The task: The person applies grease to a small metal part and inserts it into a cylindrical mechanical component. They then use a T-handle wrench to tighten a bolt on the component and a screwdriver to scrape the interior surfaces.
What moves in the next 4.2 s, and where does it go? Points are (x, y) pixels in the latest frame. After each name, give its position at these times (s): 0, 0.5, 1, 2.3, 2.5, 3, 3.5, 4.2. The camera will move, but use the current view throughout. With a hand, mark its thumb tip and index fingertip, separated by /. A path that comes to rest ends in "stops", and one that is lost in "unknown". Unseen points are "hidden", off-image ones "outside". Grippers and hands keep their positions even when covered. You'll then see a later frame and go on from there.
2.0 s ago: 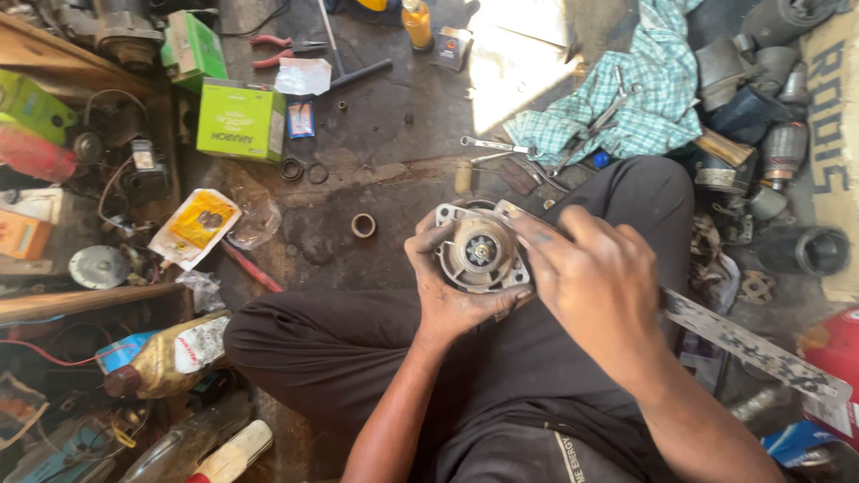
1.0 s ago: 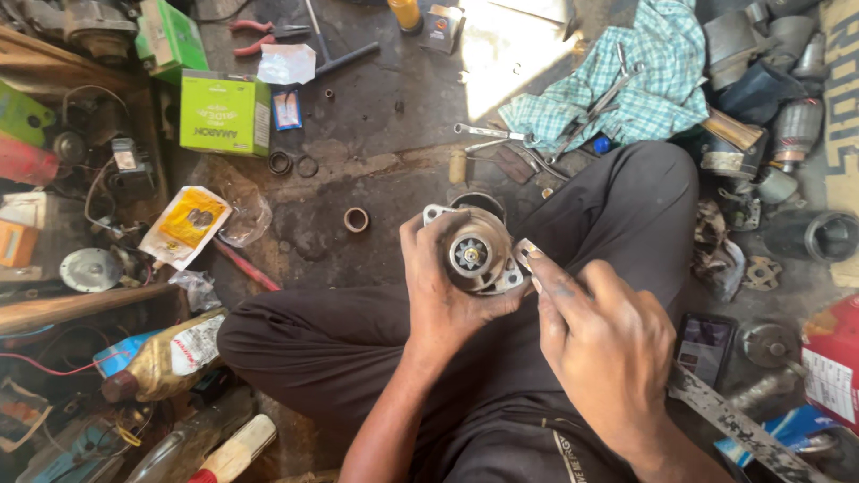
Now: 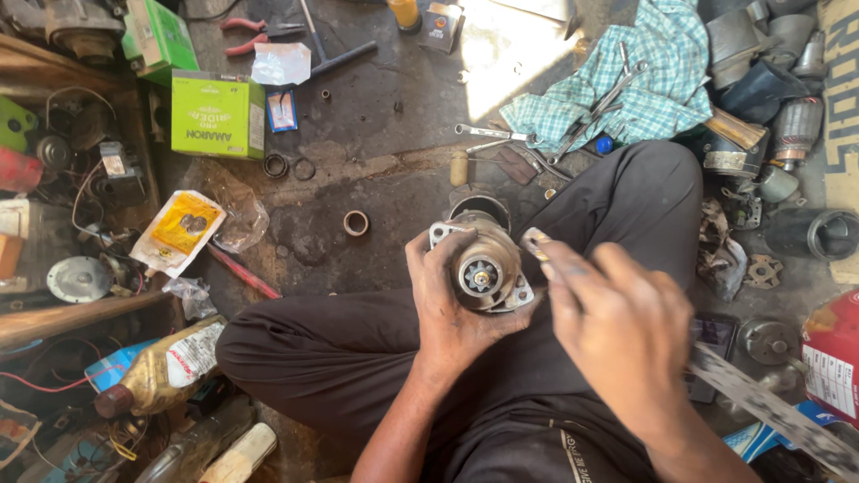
metal starter motor: (481, 263) (481, 271) (481, 279) (477, 258) (479, 259) (492, 252) stops
worn hacksaw blade with yellow paint: (707, 364) (723, 355) (716, 341) (600, 338) (668, 427) (659, 468) (643, 477) outside
left hand: (529, 296)/(462, 233) (529, 316)/(457, 251) (527, 325)/(455, 263) (514, 314)/(417, 193) (500, 319)/(446, 198) (509, 303)/(459, 192) stops
right hand: (548, 268)/(545, 240) (552, 296)/(542, 260) (534, 287)/(510, 250) (543, 318)/(540, 278) (514, 352)/(506, 318) (506, 355)/(478, 324) (501, 365)/(476, 332) (487, 364)/(468, 333)

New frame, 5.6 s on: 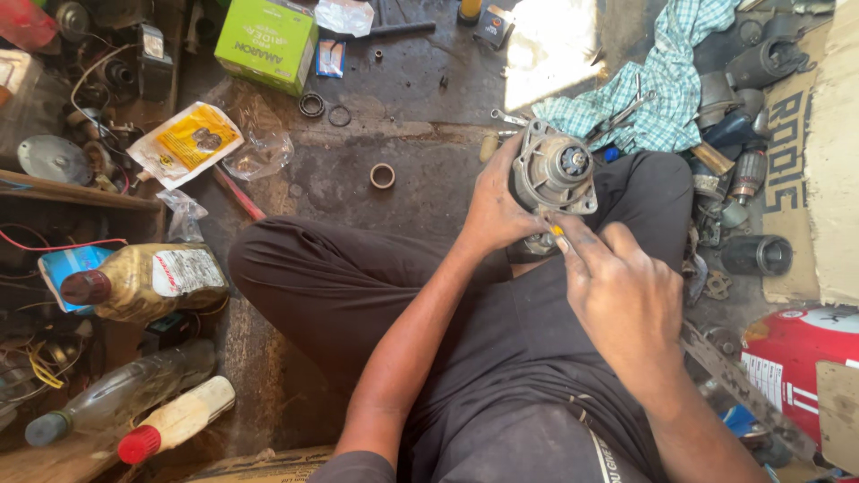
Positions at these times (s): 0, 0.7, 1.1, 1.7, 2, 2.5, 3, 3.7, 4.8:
worn hacksaw blade with yellow paint: (694, 342) (695, 328) (707, 335) (704, 315) (699, 308) (713, 331) (704, 327) (677, 335) (685, 304)
left hand: (564, 220)/(526, 125) (563, 217)/(527, 126) (562, 219)/(524, 125) (564, 217)/(525, 125) (563, 215)/(526, 125) (560, 222)/(523, 126) (562, 218)/(526, 127) (565, 216)/(526, 128) (577, 195)/(518, 136)
right hand: (559, 244)/(557, 213) (561, 243)/(556, 211) (563, 243)/(555, 209) (560, 242)/(549, 209) (560, 243)/(549, 212) (570, 244)/(562, 213) (563, 241)/(559, 211) (552, 230)/(557, 216) (563, 209)/(559, 177)

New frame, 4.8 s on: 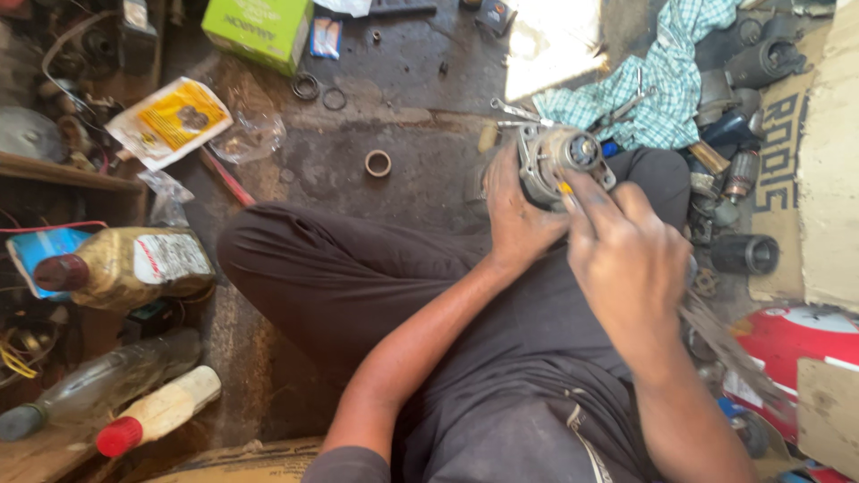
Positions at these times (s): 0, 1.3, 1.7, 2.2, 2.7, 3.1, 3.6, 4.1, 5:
metal starter motor: (564, 162) (550, 130) (543, 148) (543, 144) (542, 145) (539, 141) stops
worn hacksaw blade with yellow paint: (694, 310) (706, 291) (713, 273) (711, 246) (708, 257) (708, 238) (719, 224) (710, 220) (701, 237)
left hand: (583, 197)/(527, 135) (567, 171)/(517, 95) (571, 184)/(519, 108) (567, 181)/(520, 111) (568, 180)/(520, 108) (567, 181)/(521, 108) (568, 181)/(515, 111) (568, 182)/(516, 109) (562, 176)/(510, 108)
right hand: (573, 211)/(571, 178) (581, 186)/(586, 161) (567, 188)/(574, 162) (551, 185)/(553, 157) (552, 189)/(550, 159) (554, 185)/(548, 156) (558, 180)/(551, 156) (555, 179)/(548, 155) (547, 180)/(544, 153)

